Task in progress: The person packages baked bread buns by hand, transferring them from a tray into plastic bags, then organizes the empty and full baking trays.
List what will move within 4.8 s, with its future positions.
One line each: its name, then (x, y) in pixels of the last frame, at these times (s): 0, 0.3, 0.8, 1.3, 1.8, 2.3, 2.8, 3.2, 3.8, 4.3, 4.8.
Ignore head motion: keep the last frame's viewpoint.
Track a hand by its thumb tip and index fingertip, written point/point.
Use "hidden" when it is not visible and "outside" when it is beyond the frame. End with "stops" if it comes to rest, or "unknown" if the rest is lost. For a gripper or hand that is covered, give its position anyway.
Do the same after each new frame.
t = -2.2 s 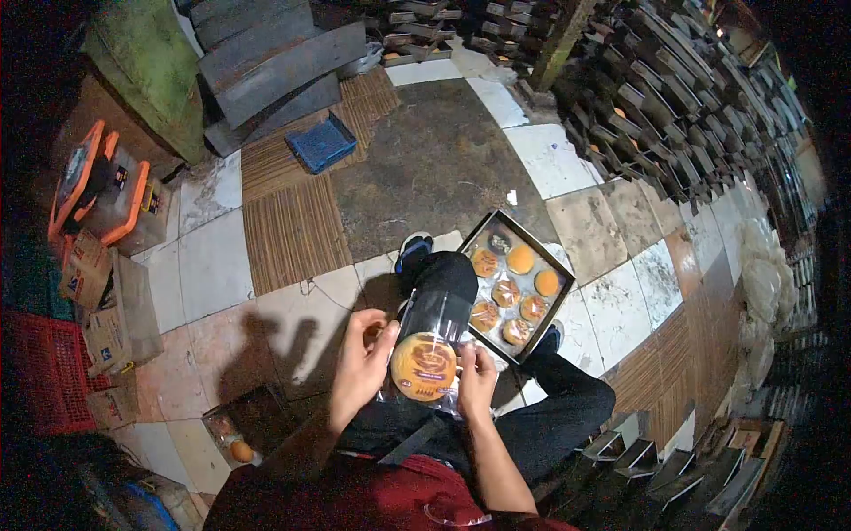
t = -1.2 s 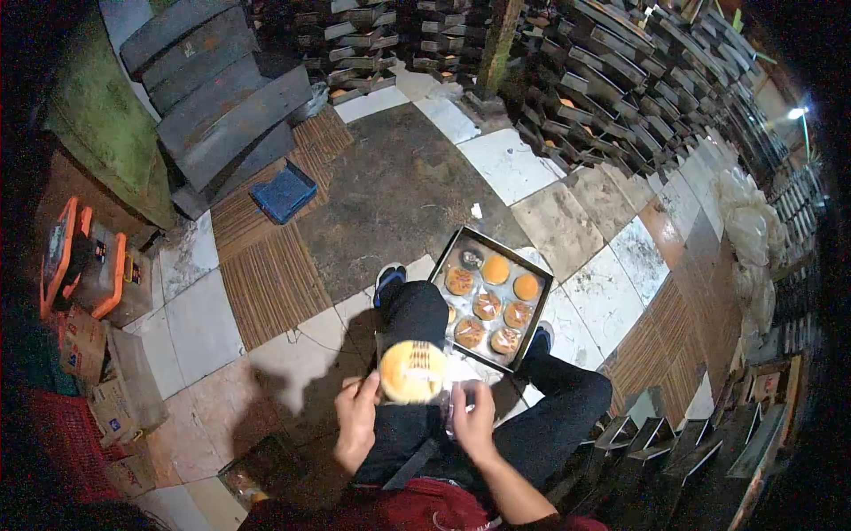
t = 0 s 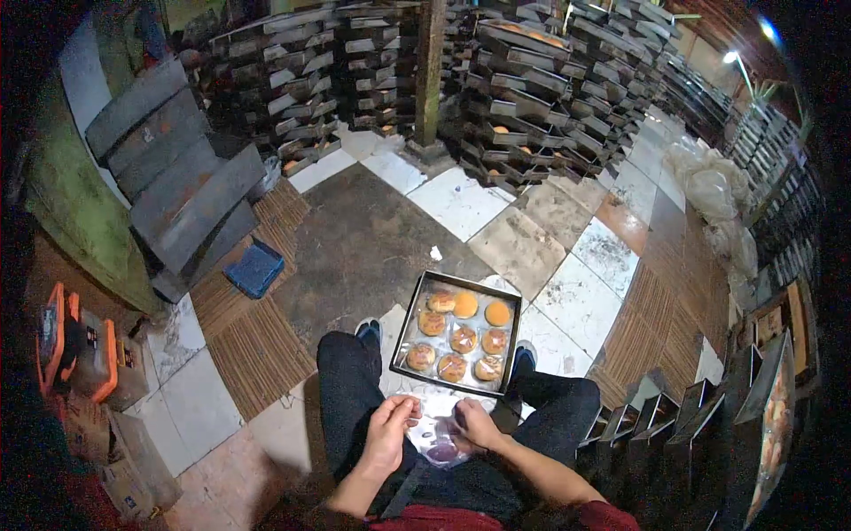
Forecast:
round golden bun: (464, 304) (464, 304) (464, 304) (464, 304) (464, 304) (463, 304) (483, 277) (469, 333) (428, 361) (380, 346) (346, 335)
clear printed plastic bag: (436, 438) (440, 436) (435, 415) (443, 323) (372, 261) (376, 270) (434, 296) (427, 331) (428, 363) (385, 353) (357, 347)
left hand: (407, 404)/(415, 403) (420, 414)/(424, 417) (420, 389)/(431, 391) (405, 324)/(415, 320) (353, 272)/(359, 279) (353, 273)/(353, 278) (410, 285)/(408, 293) (407, 319)/(388, 301) (420, 358)/(426, 335) (334, 329)/(379, 310) (307, 323)/(339, 310)
right hand: (449, 424)/(458, 412) (459, 434)/(458, 424) (451, 406)/(446, 400) (492, 293)/(489, 299) (481, 261)/(481, 268) (460, 303)/(476, 301) (506, 273)/(497, 267) (466, 367)/(490, 338) (408, 459)/(436, 385) (444, 430)/(448, 410) outside/(444, 530)

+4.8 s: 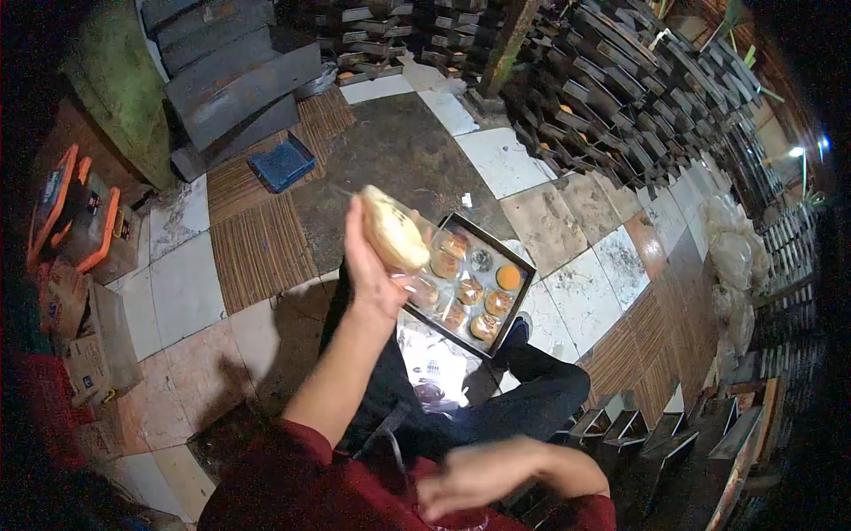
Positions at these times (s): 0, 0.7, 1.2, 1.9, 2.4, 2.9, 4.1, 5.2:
round golden bun: (394, 230) (375, 382) (374, 388) (386, 362) (380, 364) (375, 396) (488, 273) (488, 273)
clear printed plastic bag: (402, 246) (379, 374) (375, 381) (384, 357) (379, 353) (376, 384) (488, 273) (488, 273)
clear printed plastic bag: hidden hidden hidden hidden hidden hidden (438, 372) (487, 260)
left hand: (358, 202)/(393, 202) (332, 332)/(327, 333) (345, 330)/(348, 338) (357, 308)/(363, 315) (370, 308)/(371, 315) (395, 342)/(389, 341) (372, 335)/(377, 328) (453, 256)/(444, 268)
right hand: (443, 489)/(433, 475) (405, 354)/(403, 360) (406, 341)/(402, 349) (461, 315)/(435, 322) (427, 327)/(426, 327) (447, 354)/(453, 353) (450, 359)/(460, 341) (541, 257)/(538, 267)

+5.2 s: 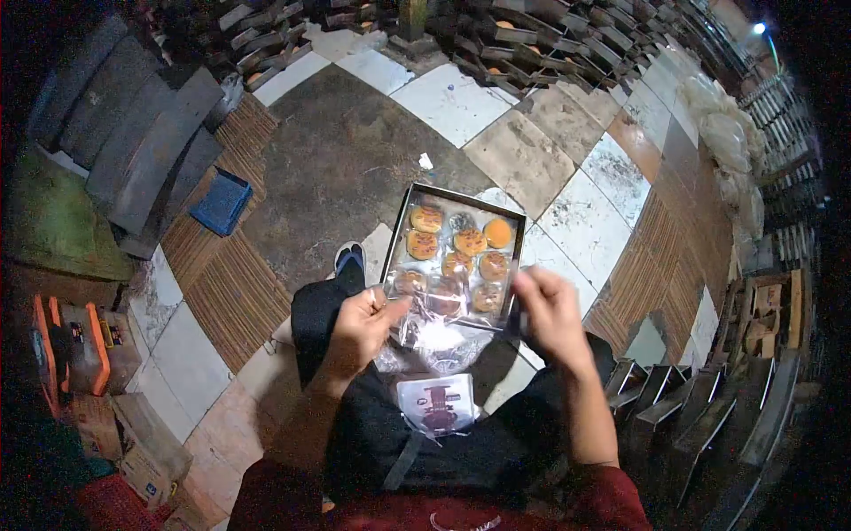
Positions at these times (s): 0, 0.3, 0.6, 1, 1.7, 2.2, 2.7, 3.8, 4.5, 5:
round golden bun: (469, 242) (469, 242) (464, 235) (454, 213) stops
round golden bun: (497, 232) (497, 232) (497, 232) (495, 231) (523, 198) (528, 477) outside (479, 498) hidden (369, 445)
clear printed plastic bag: (469, 242) (469, 242) (464, 235) (454, 213) stops
clear printed plastic bag: (445, 297) (407, 165) (412, 185) (396, 209) (460, 169) (365, 427) outside outside hidden outside
left hand: (402, 301)/(396, 320) (364, 212)/(378, 251) (379, 208)/(385, 237) (375, 251)/(366, 253) (404, 233)/(395, 270) (337, 329)/(345, 382) (301, 426)/(326, 382) (362, 419)/(360, 415) (439, 471)/(457, 400) (337, 347)/(400, 335)
right hand: (519, 274)/(518, 284) (510, 217)/(503, 226) (475, 226)/(472, 239) (497, 223)/(513, 230) (548, 253)/(527, 220) (547, 466)/(533, 457) (547, 466)/(541, 427) (527, 402)/(526, 352) outside/(560, 480) (395, 503)/(407, 501)

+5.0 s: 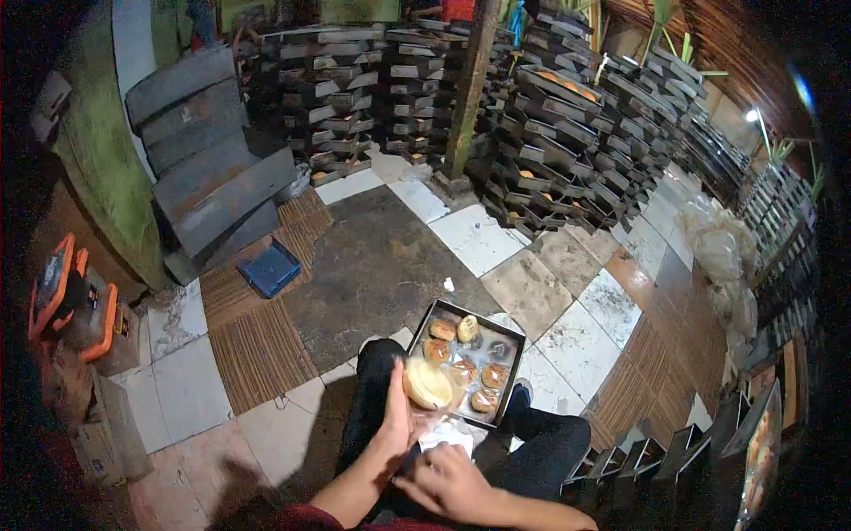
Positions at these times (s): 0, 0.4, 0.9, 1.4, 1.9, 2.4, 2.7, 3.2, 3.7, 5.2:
bun in printed plastic bag: (443, 329) (443, 329) (443, 329) (443, 329) (443, 329) (443, 329) (443, 329) (443, 329) (443, 329) (718, 128)
round golden bun: (467, 328) (467, 328) (467, 328) (467, 328) (467, 328) (467, 328) (467, 328) (467, 328) (471, 333) (747, 175)
round golden bun: (427, 382) (401, 365) (470, 386) (364, 396) (429, 300) (443, 369) (479, 297) (489, 304) (480, 271) (781, 210)
clear printed plastic bag: (467, 328) (467, 328) (467, 328) (467, 328) (467, 328) (467, 328) (467, 328) (467, 328) (471, 333) (747, 175)
clear printed plastic bag: (432, 388) (406, 378) (470, 388) (366, 394) (431, 301) (446, 370) (479, 297) (489, 304) (480, 271) (781, 210)
metal baking tray of buns: (465, 362) (465, 362) (465, 362) (465, 362) (465, 362) (465, 362) (465, 362) (465, 362) (465, 362) (732, 221)
left hand: (393, 359)/(433, 366) (366, 347)/(404, 339) (403, 388)/(428, 380) (389, 398)/(384, 407) (416, 439)/(404, 435) (374, 425)/(377, 435) (366, 385)/(369, 379) (413, 270)/(411, 272) (450, 287)/(446, 289) (396, 285)/(397, 288)
right hand: (417, 469)/(430, 461) (443, 434)/(452, 422) (490, 413)/(508, 368) (436, 408)/(425, 417) (452, 436)/(458, 432) (449, 430)/(455, 433) (448, 391)/(456, 358) (494, 352)/(492, 343) (476, 332)/(476, 325) (765, 304)/(754, 300)

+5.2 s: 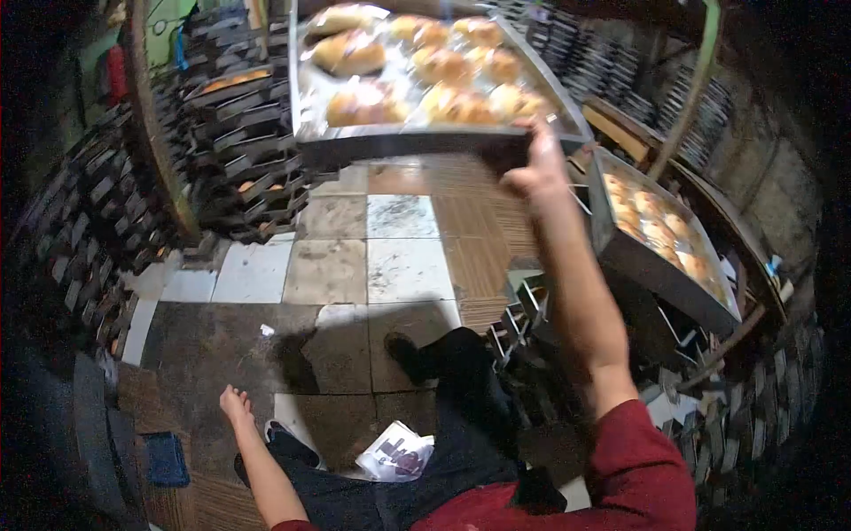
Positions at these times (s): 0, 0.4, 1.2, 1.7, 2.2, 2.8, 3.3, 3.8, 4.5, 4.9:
bun in printed plastic bag: (343, 19) (652, 121) hidden hidden hidden hidden hidden hidden hidden hidden
round golden bun: (418, 31) (691, 154) hidden hidden hidden hidden hidden hidden hidden hidden
round golden bun: (476, 31) (774, 208) hidden hidden hidden hidden hidden hidden hidden hidden
clear printed plastic bag: (418, 31) (691, 154) hidden hidden hidden hidden hidden hidden hidden hidden
clear printed plastic bag: (476, 31) (774, 208) hidden hidden hidden hidden hidden hidden hidden hidden
metal baking tray of buns: (428, 80) (687, 181) (661, 211) (676, 224) hidden hidden hidden hidden hidden hidden
clear printed plastic bag: hidden hidden hidden hidden hidden (362, 424) hidden hidden (308, 404) (351, 366)
clear printed plastic bag: hidden hidden hidden hidden hidden (334, 453) hidden hidden (292, 407) (251, 385)
left hand: (228, 383)/(231, 383) (249, 366)/(253, 367) (247, 371)/(252, 373) (254, 363)/(260, 365) (243, 376)/(247, 375) (233, 388)/(237, 390) (259, 371)/(255, 373) (258, 369)/(253, 372) (267, 385)/(253, 381) (246, 391)/(247, 396)
right hand: (517, 119)/(502, 124) (740, 213)/(722, 206) (690, 286)/(713, 269) (718, 285)/(728, 286) (560, 327)/(566, 316) (344, 406)/(350, 401) (376, 431)/(373, 422) (365, 447)/(361, 441) (307, 394)/(307, 392) (352, 331)/(347, 327)

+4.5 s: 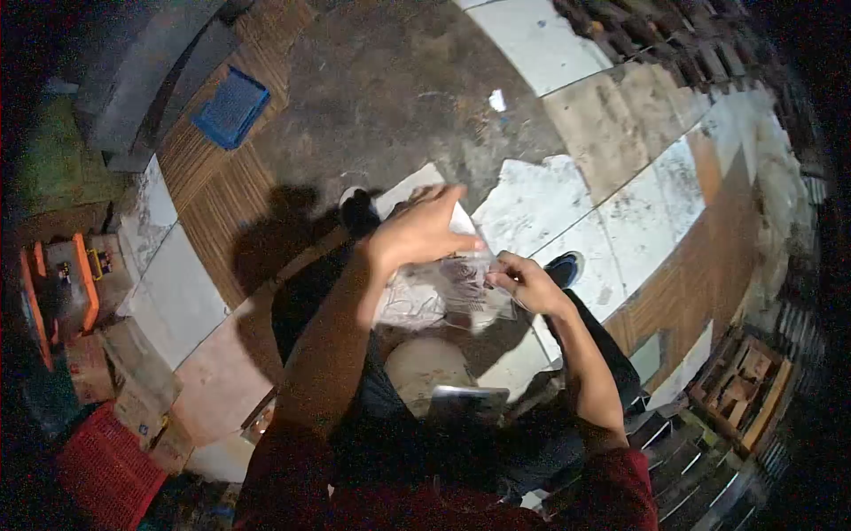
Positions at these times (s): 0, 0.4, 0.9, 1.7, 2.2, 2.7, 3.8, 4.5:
stack of printed plastic bags: (467, 402) (467, 402) (467, 402) (467, 402) (467, 402) (465, 400) (469, 389) (451, 439)
clear printed plastic bag: (476, 285) (568, 333) (538, 392) (491, 483) (473, 443) (462, 440) (468, 410) (456, 442)
clear printed plastic bag: (459, 276) (454, 208) (494, 385) (474, 454) (468, 443) (462, 434) (468, 407) (454, 440)
left hand: (477, 240)/(457, 192) (434, 203)/(425, 201) (462, 406)/(485, 385) (436, 474)/(448, 459) (450, 493)/(427, 465) (453, 475)/(434, 449) (464, 419)/(459, 392) (463, 427)/(455, 401)
right hand: (492, 279)/(492, 273) (615, 313)/(617, 299) (544, 438)/(560, 418) (562, 480)/(611, 420) (501, 419)/(500, 416) (484, 416)/(495, 369) (570, 437)/(581, 409) (590, 414)/(589, 389)

